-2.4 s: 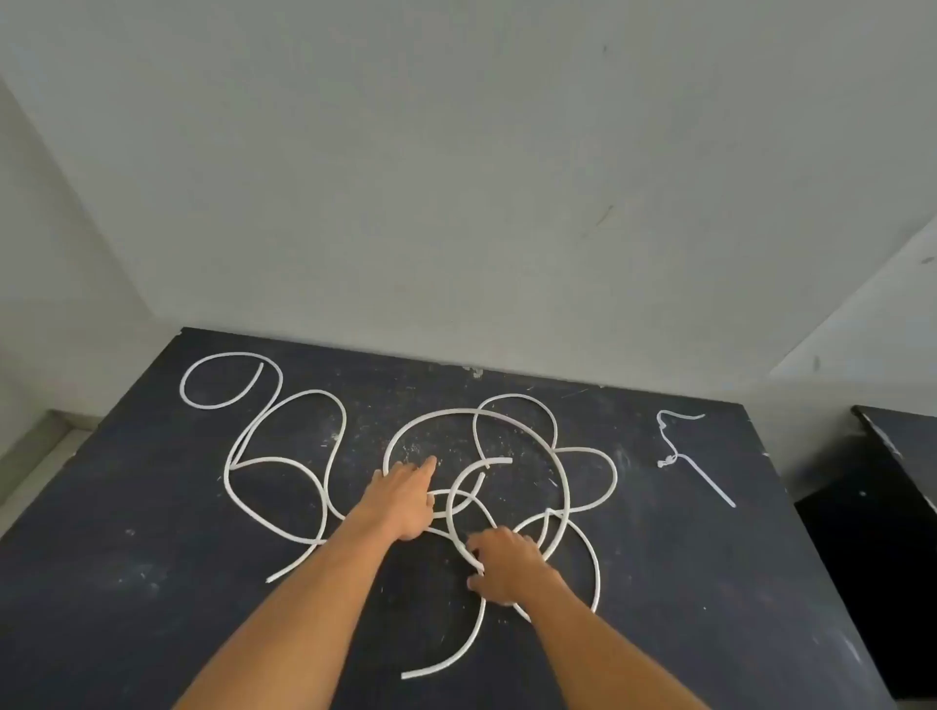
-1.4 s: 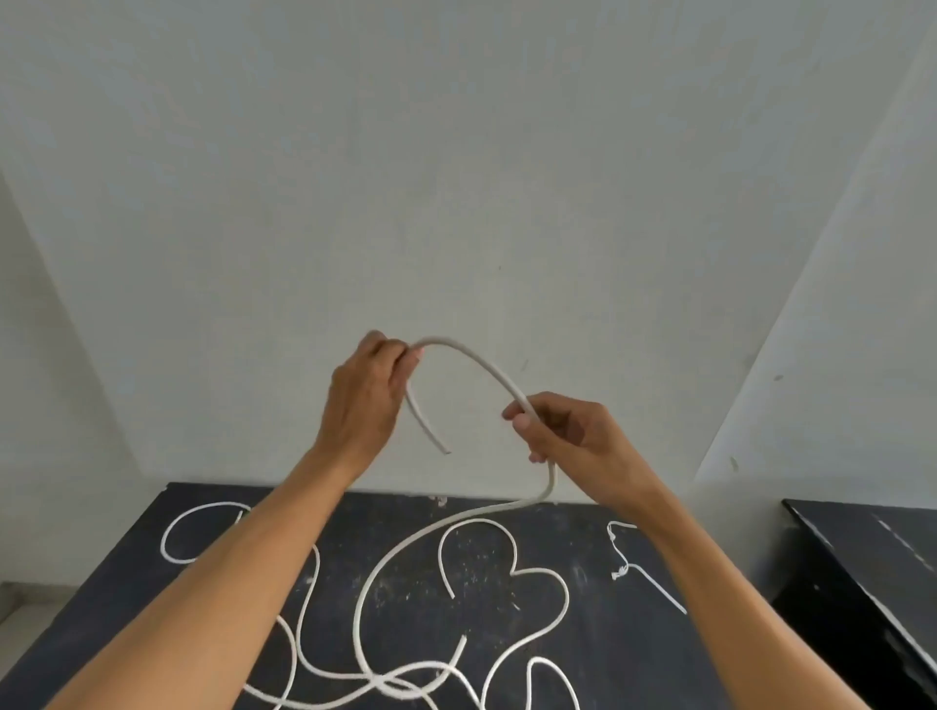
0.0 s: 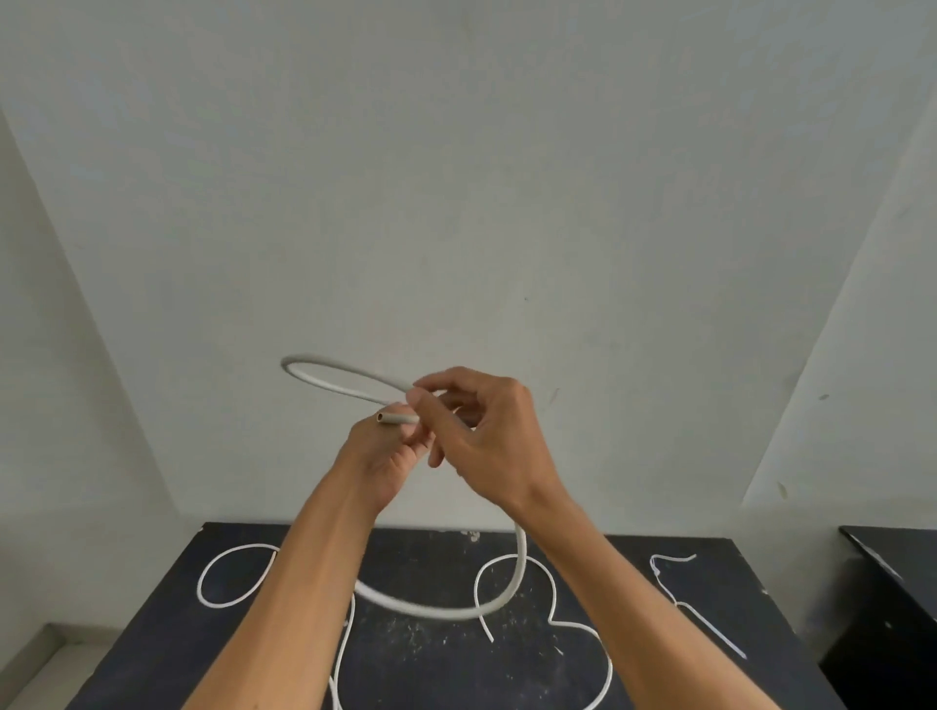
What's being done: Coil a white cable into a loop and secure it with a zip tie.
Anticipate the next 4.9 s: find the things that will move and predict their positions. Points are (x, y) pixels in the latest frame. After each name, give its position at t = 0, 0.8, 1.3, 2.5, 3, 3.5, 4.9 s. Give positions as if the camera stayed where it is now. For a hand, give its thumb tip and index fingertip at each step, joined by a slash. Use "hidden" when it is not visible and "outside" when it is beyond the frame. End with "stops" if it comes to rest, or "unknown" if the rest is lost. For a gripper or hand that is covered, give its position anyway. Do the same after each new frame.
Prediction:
thick white cable: (425, 483) (437, 513) (425, 521) (426, 457) (441, 480) (420, 460) (429, 468)
left hand: (421, 423)/(432, 405) (370, 417)/(406, 430) (343, 382)/(361, 394) (378, 394)/(404, 422) (392, 359)/(450, 447) (397, 362)/(398, 406) (391, 391)/(373, 434)
right hand: (421, 391)/(416, 391) (431, 422)/(418, 416) (381, 441)/(402, 434) (519, 327)/(491, 359) (456, 357)/(459, 401) (435, 363)/(456, 346) (445, 506)/(445, 472)

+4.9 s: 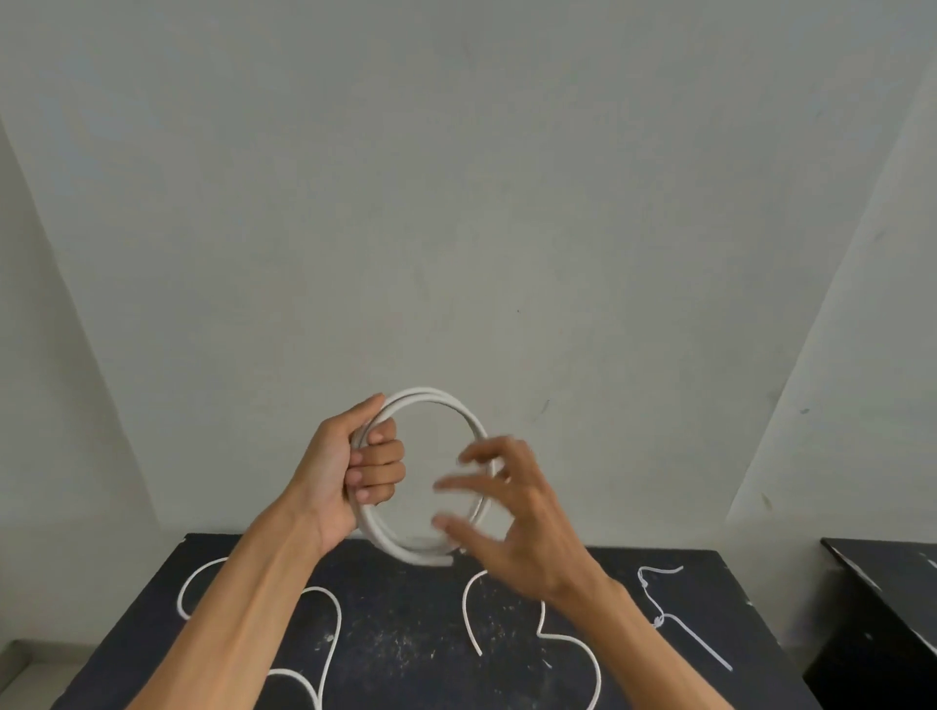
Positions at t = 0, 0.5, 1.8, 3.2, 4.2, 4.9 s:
thick white cable: (423, 476) (488, 553) (614, 561) (573, 571) (520, 509) (514, 493)
straight white zip tie: (698, 640) (698, 640) (698, 640) (626, 518) (539, 451) (525, 429)
curved white zip tie: (656, 606) (656, 606) (656, 606) (600, 575) (580, 592) (580, 592)
left hand: (387, 399)/(368, 441) (476, 455)/(453, 486) (601, 490)/(594, 522) (555, 499)/(550, 533) (488, 423)/(506, 473) (494, 415)/(512, 440)
right hand: (439, 514)/(439, 480) (466, 442)/(485, 482) (663, 518)/(654, 542) (618, 528)/(611, 518) (536, 456)/(535, 473) (532, 452)/(535, 441)

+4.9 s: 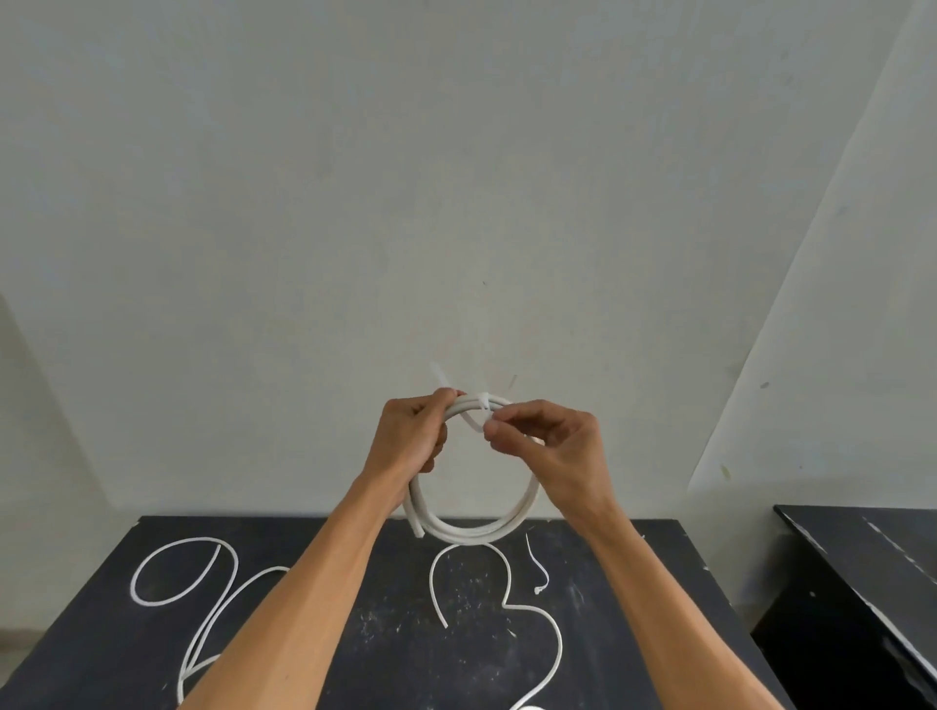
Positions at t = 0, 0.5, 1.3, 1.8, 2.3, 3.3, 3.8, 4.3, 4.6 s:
thick white cable: (471, 471) (457, 460) (453, 433) (454, 429) (461, 450) (474, 477) (458, 479) (467, 461) (462, 474)
straight white zip tie: (477, 405) (473, 380) (489, 371) (491, 369) (488, 375) (477, 401) (472, 401) (479, 369) (475, 379)
left hand: (451, 391)/(470, 416) (473, 376)/(479, 362) (482, 361)/(494, 344) (488, 353)/(496, 357) (486, 356)/(494, 340) (476, 372)/(492, 383) (474, 372)/(477, 392) (480, 364)/(499, 388) (468, 380)/(491, 401)
right hand: (489, 428)/(493, 418) (489, 390)/(492, 371) (494, 359)/(500, 341) (495, 355)/(498, 341) (491, 344)/(486, 344) (483, 358)/(480, 369) (471, 360)/(462, 377) (479, 332)/(471, 346) (474, 345)/(466, 354)

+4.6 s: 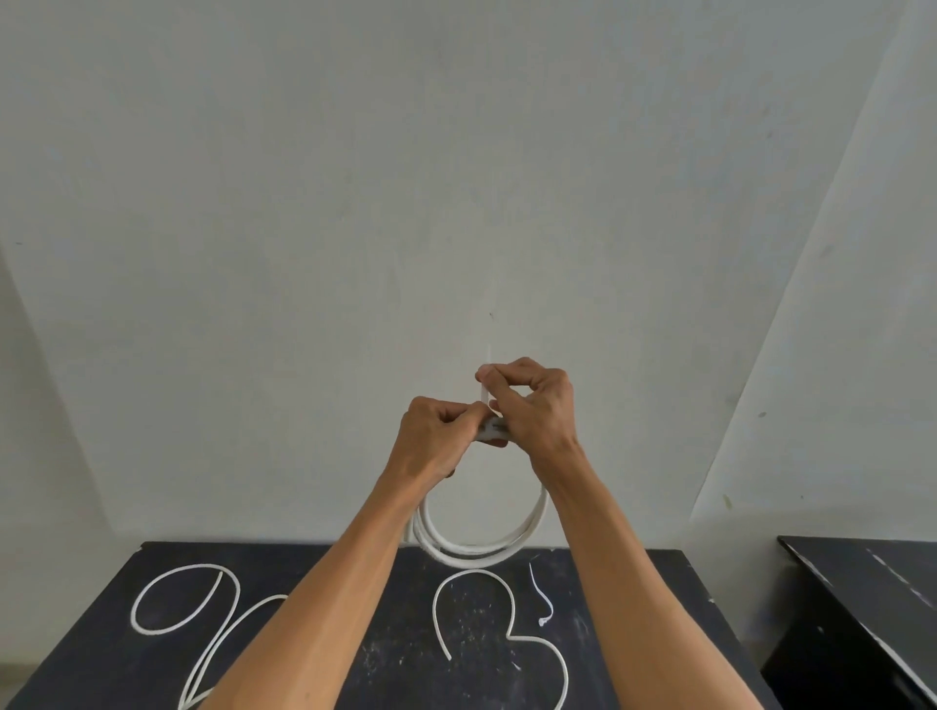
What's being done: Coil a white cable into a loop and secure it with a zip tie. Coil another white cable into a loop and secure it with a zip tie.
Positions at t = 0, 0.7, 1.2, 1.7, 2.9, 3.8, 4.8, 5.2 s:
thick white cable: (477, 495) (509, 478) (603, 536) (723, 618) (698, 638) (662, 642) stops
long thin white cable: (509, 635) (509, 635) (509, 635) (509, 635) (509, 635) (490, 605) (491, 429) (511, 389)
straight white zip tie: (488, 405) (452, 413) (526, 492) (652, 579) (647, 601) (634, 602) stops
left hand: (480, 406)/(502, 427) (451, 405)/(450, 413) (514, 527)/(520, 496) (655, 621)/(664, 603) (658, 648)/(640, 622) (439, 651)/(421, 632) (439, 444)/(439, 437) (448, 358)/(462, 361)
right hand: (485, 373)/(477, 382) (545, 458)/(539, 445) (625, 517)/(617, 514) (743, 642)/(736, 644) (691, 645)/(715, 630) (509, 628)/(513, 636) (491, 483)/(485, 463) (469, 383)/(474, 372)

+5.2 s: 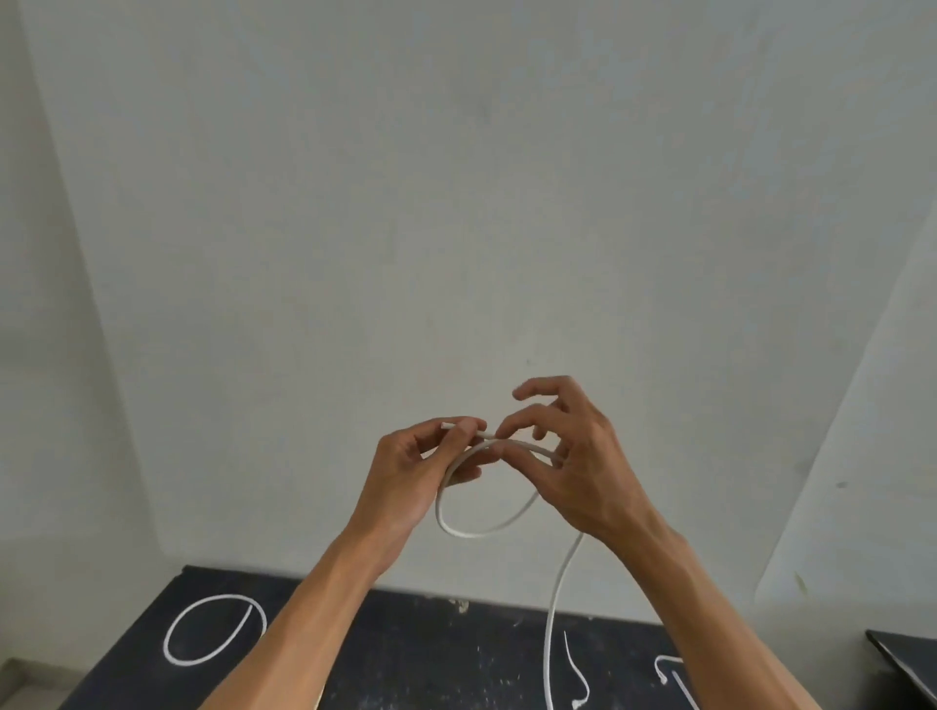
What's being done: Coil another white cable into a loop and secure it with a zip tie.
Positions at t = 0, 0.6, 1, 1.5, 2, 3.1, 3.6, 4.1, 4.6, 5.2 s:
long thin white cable: (512, 505) (478, 521) (448, 526) (381, 459) (399, 449) (294, 432) (395, 549) (418, 562) (261, 461) (167, 391)
left hand: (472, 421)/(487, 424) (455, 401)/(460, 413) (449, 421)/(416, 468) (307, 384)/(277, 416) (343, 367)/(325, 435) (225, 359)/(206, 375) (408, 460)/(418, 514) (429, 471)/(387, 540) (218, 373)/(195, 415) (136, 309)/(109, 357)
right hand: (495, 447)/(501, 435) (482, 407)/(469, 424) (452, 438)/(449, 433) (553, 449)/(537, 470) (481, 469)/(466, 498) (473, 606)/(466, 635) (436, 549)/(428, 576) (449, 488)/(491, 471) (544, 489)/(549, 511) (572, 450)/(569, 495)

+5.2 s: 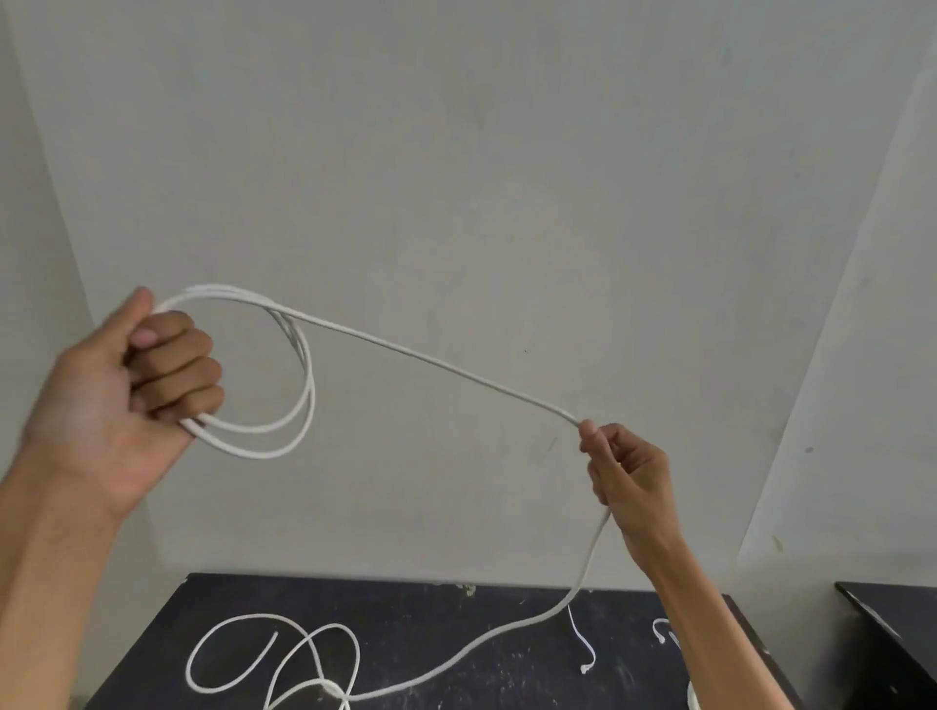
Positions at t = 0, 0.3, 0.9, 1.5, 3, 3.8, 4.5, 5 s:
long thin white cable: (249, 373) (365, 410) (344, 457) (382, 436) (393, 521) (389, 484) (235, 398) (396, 455)
left hand: (193, 306)/(185, 348) (302, 335)/(304, 378) (385, 398)/(406, 441) (360, 361)/(362, 395) (389, 439)/(394, 496) (330, 377)/(310, 448) (140, 332)/(135, 370) (376, 408)/(399, 485)
right hand: (587, 418)/(584, 460) (505, 438)/(508, 476) (453, 504)/(478, 539) (473, 493)/(474, 505) (490, 379)/(490, 409) (499, 410)/(496, 430) (513, 491)/(528, 539) (429, 533)/(423, 561)

